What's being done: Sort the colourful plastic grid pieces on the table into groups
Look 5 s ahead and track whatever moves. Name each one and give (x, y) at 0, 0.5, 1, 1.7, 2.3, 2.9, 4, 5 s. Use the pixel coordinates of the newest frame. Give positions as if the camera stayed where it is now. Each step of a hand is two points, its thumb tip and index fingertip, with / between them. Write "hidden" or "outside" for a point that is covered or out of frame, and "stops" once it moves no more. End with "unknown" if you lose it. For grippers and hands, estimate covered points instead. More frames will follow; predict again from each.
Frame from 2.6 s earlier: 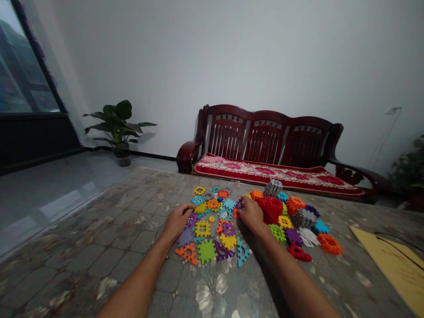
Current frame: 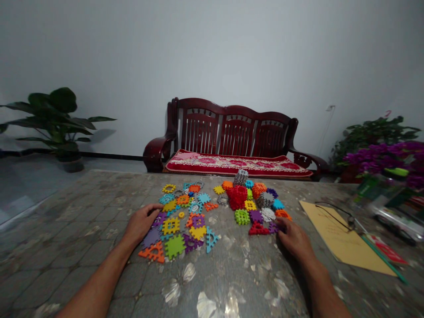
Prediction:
purple triangle piece: (191, 243) (191, 243) (191, 243) (190, 232) (210, 221) (214, 228) (273, 226) (276, 227)
teal triangle piece: (211, 239) (211, 239) (211, 239) (211, 239) (211, 239) (212, 242) (221, 258) (220, 255)
left hand: (159, 210)/(163, 207) (158, 210)/(163, 208) (159, 210)/(164, 208) (159, 210)/(164, 208) (159, 210)/(163, 208) (159, 210)/(163, 208) (158, 210)/(163, 208) (168, 228)/(168, 210)
right hand: (281, 231)/(275, 219) (280, 225)/(274, 215) (210, 244)/(204, 237) (195, 231)/(194, 234) (214, 224)/(212, 218) (222, 229)/(213, 228) (280, 231)/(271, 215) (221, 267)/(216, 244)

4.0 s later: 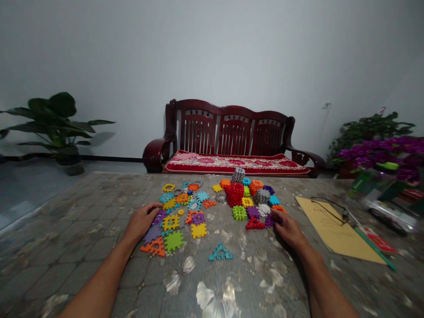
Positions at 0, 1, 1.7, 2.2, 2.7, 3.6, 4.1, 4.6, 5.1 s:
teal triangle piece: (221, 254) (218, 250) (205, 231) stops
left hand: (159, 208)/(163, 207) (169, 225)/(168, 208) (179, 244)/(179, 213) (179, 200)/(180, 192) (198, 198)/(197, 189) (205, 191)/(203, 193) (192, 189)/(195, 187) (149, 203)/(152, 199) (152, 206)/(158, 201)
right hand: (277, 226)/(268, 211) (220, 260)/(215, 239) (213, 217)/(209, 215) (212, 211)/(210, 203) (213, 209)/(211, 201) (210, 210)/(212, 202) (218, 211)/(215, 202) (216, 210)/(214, 201) (217, 210)/(211, 206)

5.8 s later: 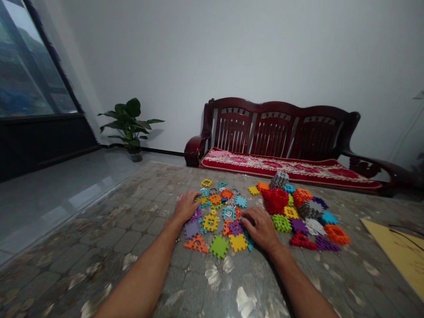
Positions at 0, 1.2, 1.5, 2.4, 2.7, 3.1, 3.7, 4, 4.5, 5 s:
orange square frame piece: (215, 200) (215, 200) (215, 200) (215, 200) (215, 200) (215, 200) (231, 199) (231, 199) (243, 200) (252, 210)
left hand: (200, 200)/(202, 195) (223, 197)/(231, 194) (224, 199)/(230, 194) (221, 183)/(222, 186) (221, 185)/(223, 187) (220, 186)/(223, 184) (227, 204)/(221, 201) (226, 205)/(221, 200) (231, 207)/(235, 189) (237, 214)/(246, 197)
right hand: (243, 219)/(241, 216) (249, 215)/(243, 213) (250, 215)/(243, 214) (250, 216)/(243, 215) (250, 216)/(243, 214) (250, 216)/(243, 214) (251, 215)/(244, 214) (251, 215)/(243, 214) (249, 214)/(245, 203) (244, 216)/(245, 200)

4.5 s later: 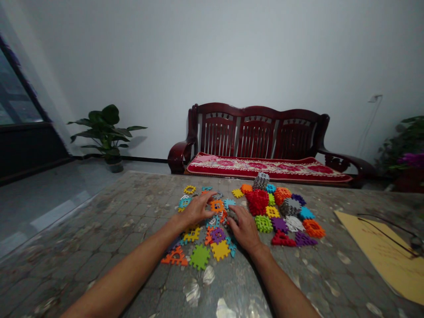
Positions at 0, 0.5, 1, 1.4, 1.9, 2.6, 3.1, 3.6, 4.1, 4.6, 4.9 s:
orange square frame piece: (217, 206) (224, 215) (239, 206) (237, 212) (230, 217) (229, 217) (230, 217) (229, 221) stops
left hand: (214, 213)/(218, 194) (219, 220)/(228, 201) (179, 193)/(173, 181) (168, 201)/(168, 195) (169, 203)/(170, 197) stops
right hand: (231, 218)/(227, 207) (226, 221)/(227, 204) (241, 214)/(244, 198) (237, 218)/(240, 203) (230, 223)/(233, 213) (231, 221)/(234, 211) (228, 223)/(234, 209) (232, 229)/(230, 211) stops

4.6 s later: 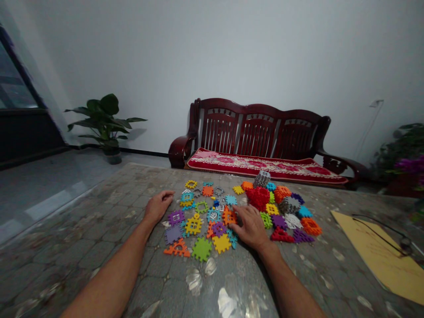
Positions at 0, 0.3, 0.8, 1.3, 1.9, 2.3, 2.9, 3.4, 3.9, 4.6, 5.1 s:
orange square frame piece: (229, 216) (229, 216) (250, 196) (286, 184) (283, 188) stops
right hand: (230, 224)/(231, 207) (230, 224)/(231, 207) (251, 202)/(255, 186) (286, 186)/(291, 176) (285, 191)/(284, 178) (285, 191)/(285, 179) (236, 216)/(233, 206) (231, 218)/(230, 212) (216, 229)/(217, 220) (222, 225)/(218, 219) (223, 221)/(224, 219)

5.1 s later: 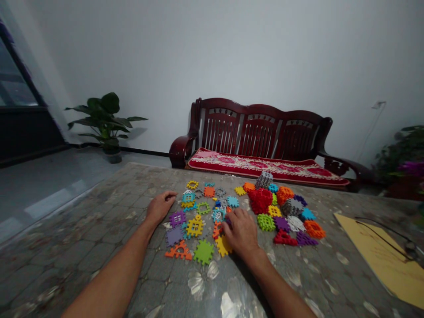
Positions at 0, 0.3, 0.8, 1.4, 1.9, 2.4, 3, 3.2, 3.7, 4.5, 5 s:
orange square frame piece: (217, 230) (217, 230) (217, 230) (217, 230) (217, 230) (214, 226) (217, 227) (217, 226) (216, 219) (214, 222) (214, 222)
left hand: (174, 197)/(176, 195) (174, 197)/(177, 195) (173, 196)/(177, 193) (194, 201)/(199, 200) (206, 213)/(206, 209) (208, 213)/(207, 211) (210, 212)/(208, 211) (210, 210)/(207, 208) (206, 204)/(202, 202) (172, 196)/(176, 194) (174, 198)/(177, 197)
right hand: (225, 222)/(226, 220) (216, 231)/(224, 224) (218, 226)/(223, 221) (221, 225)/(219, 225) (215, 228)/(215, 224) (216, 227)/(217, 209) (213, 228)/(219, 223) (214, 227)/(218, 221) (221, 217)/(217, 213) (237, 220)/(234, 210) (233, 214)/(234, 205)

